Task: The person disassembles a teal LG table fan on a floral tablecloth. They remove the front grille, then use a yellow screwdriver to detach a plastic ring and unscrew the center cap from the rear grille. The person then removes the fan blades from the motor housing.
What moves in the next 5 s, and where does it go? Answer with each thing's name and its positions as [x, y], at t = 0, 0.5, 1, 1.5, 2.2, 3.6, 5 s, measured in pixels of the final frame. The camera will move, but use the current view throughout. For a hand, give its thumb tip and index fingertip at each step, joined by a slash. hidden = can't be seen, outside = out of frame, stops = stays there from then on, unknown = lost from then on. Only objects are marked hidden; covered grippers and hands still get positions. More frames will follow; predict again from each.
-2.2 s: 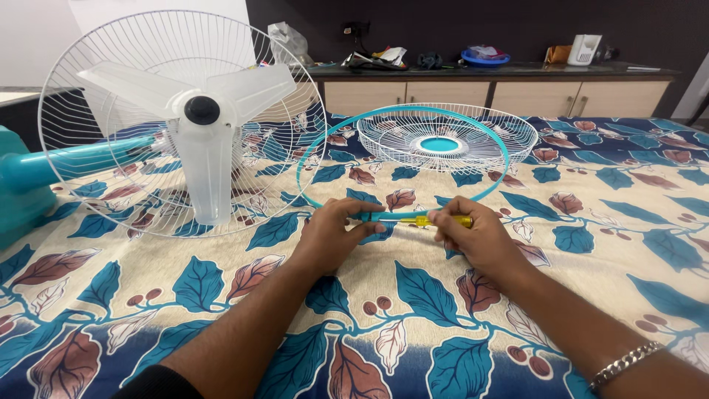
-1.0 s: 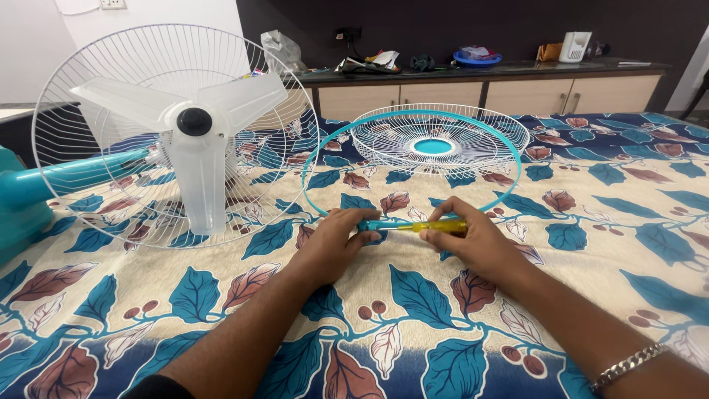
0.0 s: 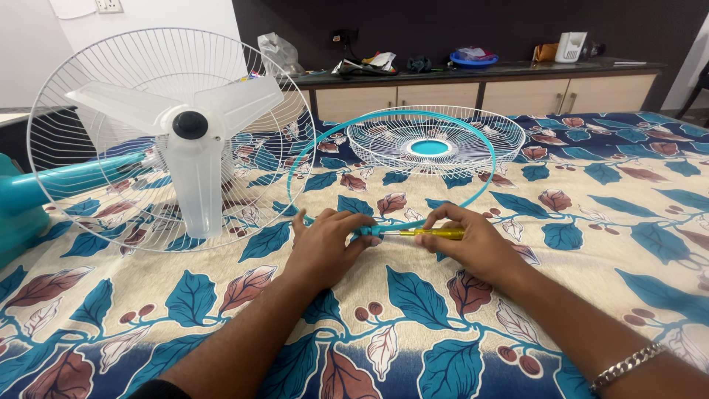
right hand: [419, 241]/[424, 234] [422, 235]/[421, 235] [423, 233]/[418, 234] [422, 231]/[422, 241] [420, 238]/[424, 230] [418, 235]/[418, 242] [413, 257]/[418, 239]

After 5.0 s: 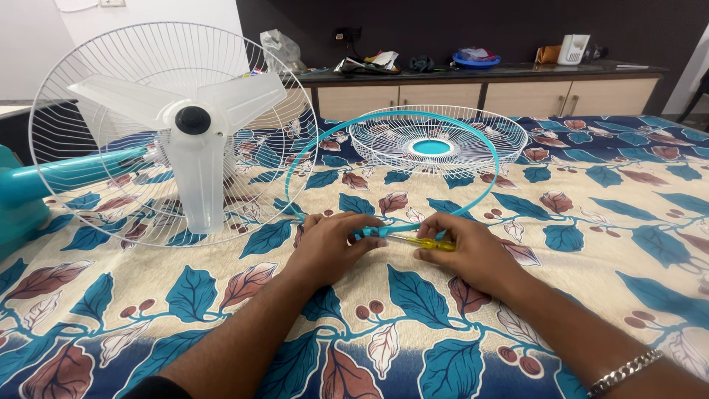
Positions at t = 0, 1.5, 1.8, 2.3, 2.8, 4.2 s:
right hand: [415, 257]/[420, 239] [417, 253]/[414, 237] [421, 248]/[417, 235] [419, 249]/[413, 232] [421, 249]/[421, 236] [425, 245]/[423, 234]

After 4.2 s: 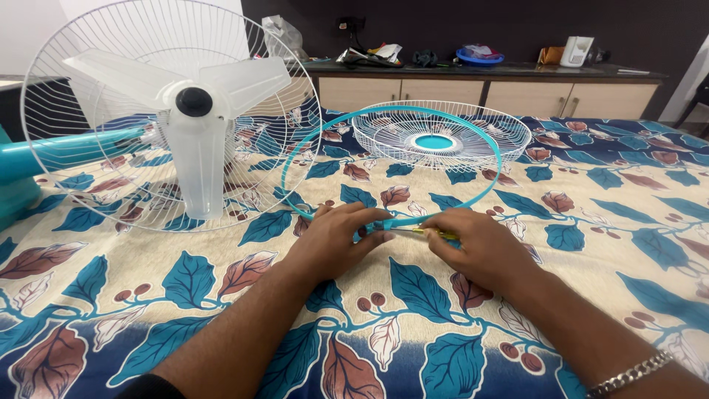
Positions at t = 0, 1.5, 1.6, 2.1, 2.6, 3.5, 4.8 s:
teal plastic ring: [391, 166] [410, 120] [406, 94] [323, 75] [398, 79] [408, 96] [421, 141]
yellow screwdriver: [429, 232] [405, 174] [401, 172] [384, 170] [392, 175] [419, 182] [423, 188]
left hand: [388, 238]/[388, 221] [371, 219]/[375, 204] [367, 212]/[372, 198] [356, 201]/[364, 188] [372, 216]/[375, 201] [371, 213]/[374, 203] [374, 224]/[374, 208]
right hand: [424, 239]/[422, 228] [394, 167]/[406, 154] [398, 168]/[400, 141] [388, 179]/[385, 140] [394, 175]/[391, 131] [428, 177]/[430, 149] [431, 184]/[436, 152]

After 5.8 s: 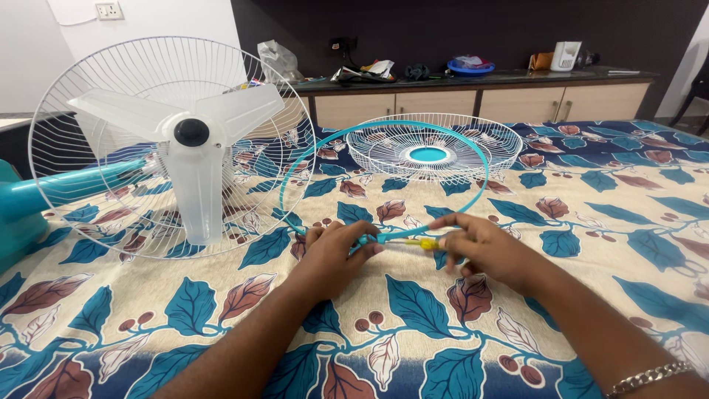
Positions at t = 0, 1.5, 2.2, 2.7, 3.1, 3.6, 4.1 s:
right hand: [442, 240]/[432, 233] [422, 260]/[425, 246] [427, 257]/[421, 242] [424, 259]/[424, 245] [421, 262]/[423, 243] [421, 259]/[418, 242] [431, 255]/[429, 242]

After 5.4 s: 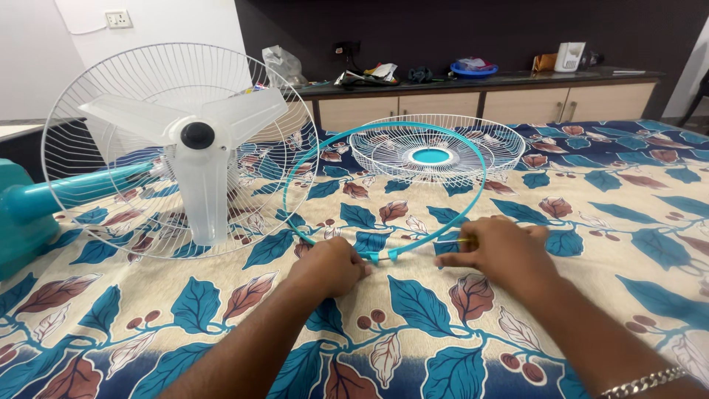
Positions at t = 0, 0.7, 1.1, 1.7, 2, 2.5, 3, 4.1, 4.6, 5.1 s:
yellow screwdriver: [465, 241] hidden hidden [518, 284] stops
left hand: [368, 272]/[358, 269] [398, 216]/[389, 202] [390, 228]/[381, 195] [381, 267]/[380, 246] [377, 271]/[380, 257] [380, 269]/[377, 258] [376, 261]/[376, 260] [378, 253]/[379, 235] [369, 250]/[368, 236] [381, 256]/[377, 242]
right hand: [436, 267]/[467, 260] [411, 216]/[398, 231] [403, 219]/[392, 235] [398, 256]/[401, 251] [404, 256]/[404, 249] [406, 253]/[407, 246] [402, 262]/[397, 251] [397, 261]/[394, 251] [404, 254]/[404, 245] [393, 251]/[389, 245]

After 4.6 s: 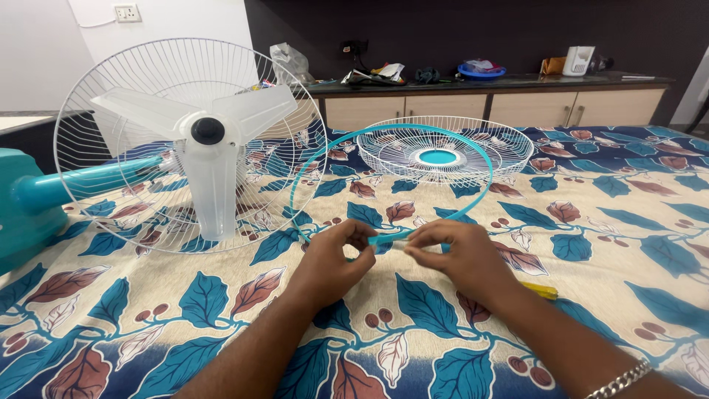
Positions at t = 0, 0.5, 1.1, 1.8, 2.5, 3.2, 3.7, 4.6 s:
right hand: [410, 256]/[409, 247] [399, 252]/[395, 247] [400, 245]/[395, 241] [401, 244]/[395, 234] [400, 244]/[393, 237] [402, 245]/[394, 237] [400, 248]/[394, 242] [396, 247]/[396, 243]

